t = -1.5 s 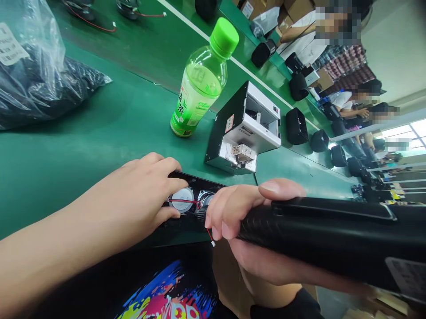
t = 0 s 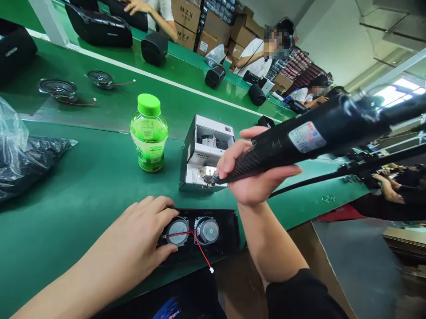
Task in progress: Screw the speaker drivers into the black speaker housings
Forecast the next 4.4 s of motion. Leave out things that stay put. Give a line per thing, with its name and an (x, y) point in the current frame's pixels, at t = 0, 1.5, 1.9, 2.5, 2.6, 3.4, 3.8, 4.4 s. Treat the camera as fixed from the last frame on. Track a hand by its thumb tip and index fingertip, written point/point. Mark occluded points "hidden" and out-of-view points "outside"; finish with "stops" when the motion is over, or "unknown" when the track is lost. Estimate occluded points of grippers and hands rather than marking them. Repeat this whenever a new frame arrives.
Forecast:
black electric screwdriver: (293, 142) (192, 178) (188, 190) (202, 178) (204, 177) (292, 135) (254, 234) (181, 271)
black speaker housing: (195, 233) (182, 234) (181, 234) (183, 232) (184, 232) (186, 235) (187, 232) (181, 231)
left hand: (168, 241)/(176, 222) (169, 271)/(153, 198) (167, 269)/(157, 198) (169, 266)/(156, 200) (169, 266)/(155, 200) (157, 257)/(147, 198) (166, 262)/(154, 196) (173, 268)/(158, 194)
right hand: (313, 151)/(241, 136) (219, 150)/(172, 171) (174, 194)/(155, 196) (215, 206)/(159, 187) (199, 210)/(153, 184) (343, 140)/(243, 132) unknown

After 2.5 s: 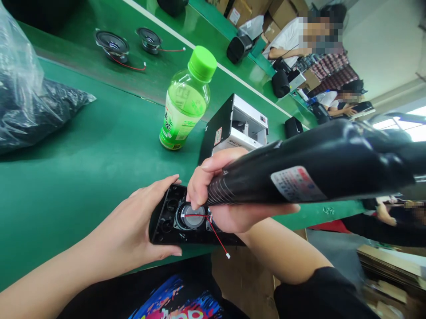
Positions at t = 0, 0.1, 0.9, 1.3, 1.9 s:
black electric screwdriver: (293, 173) (293, 172) outside hidden (275, 291)
left hand: (179, 247)/(175, 180) (178, 246)/(174, 180) (166, 235)/(165, 176) (175, 242)/(173, 175) (182, 249)/(178, 174)
right hand: (315, 214)/(211, 170) (287, 214)/(202, 165) unknown

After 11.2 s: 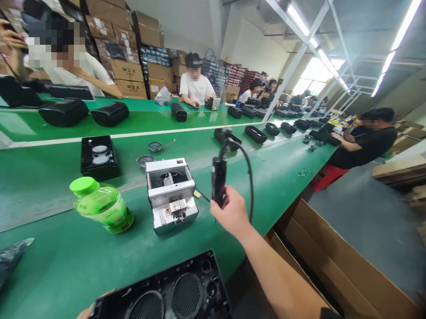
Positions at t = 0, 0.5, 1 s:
black electric screwdriver: (219, 182) (202, 173) (202, 173)
right hand: (208, 202)/(212, 193) (222, 222)/(209, 191) (164, 145)/(163, 139)

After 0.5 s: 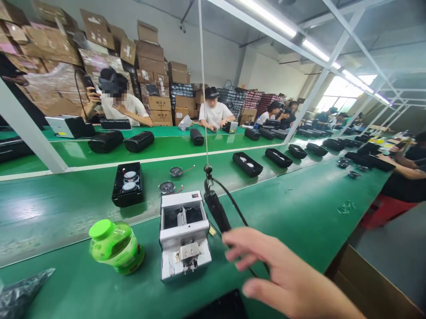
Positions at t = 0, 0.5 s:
right hand: (241, 295)/(225, 243) (181, 171)/(181, 165)

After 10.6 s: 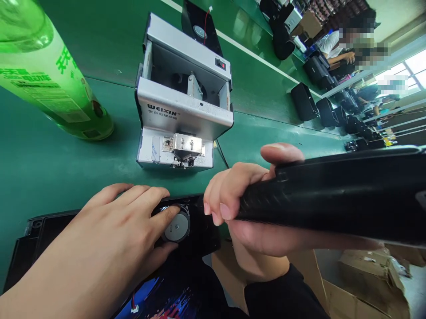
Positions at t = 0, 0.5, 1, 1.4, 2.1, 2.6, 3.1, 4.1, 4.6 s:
black speaker housing: (126, 239) (125, 234) (136, 231) (140, 229) (141, 227) (142, 227) (145, 229) (129, 225) (130, 226)

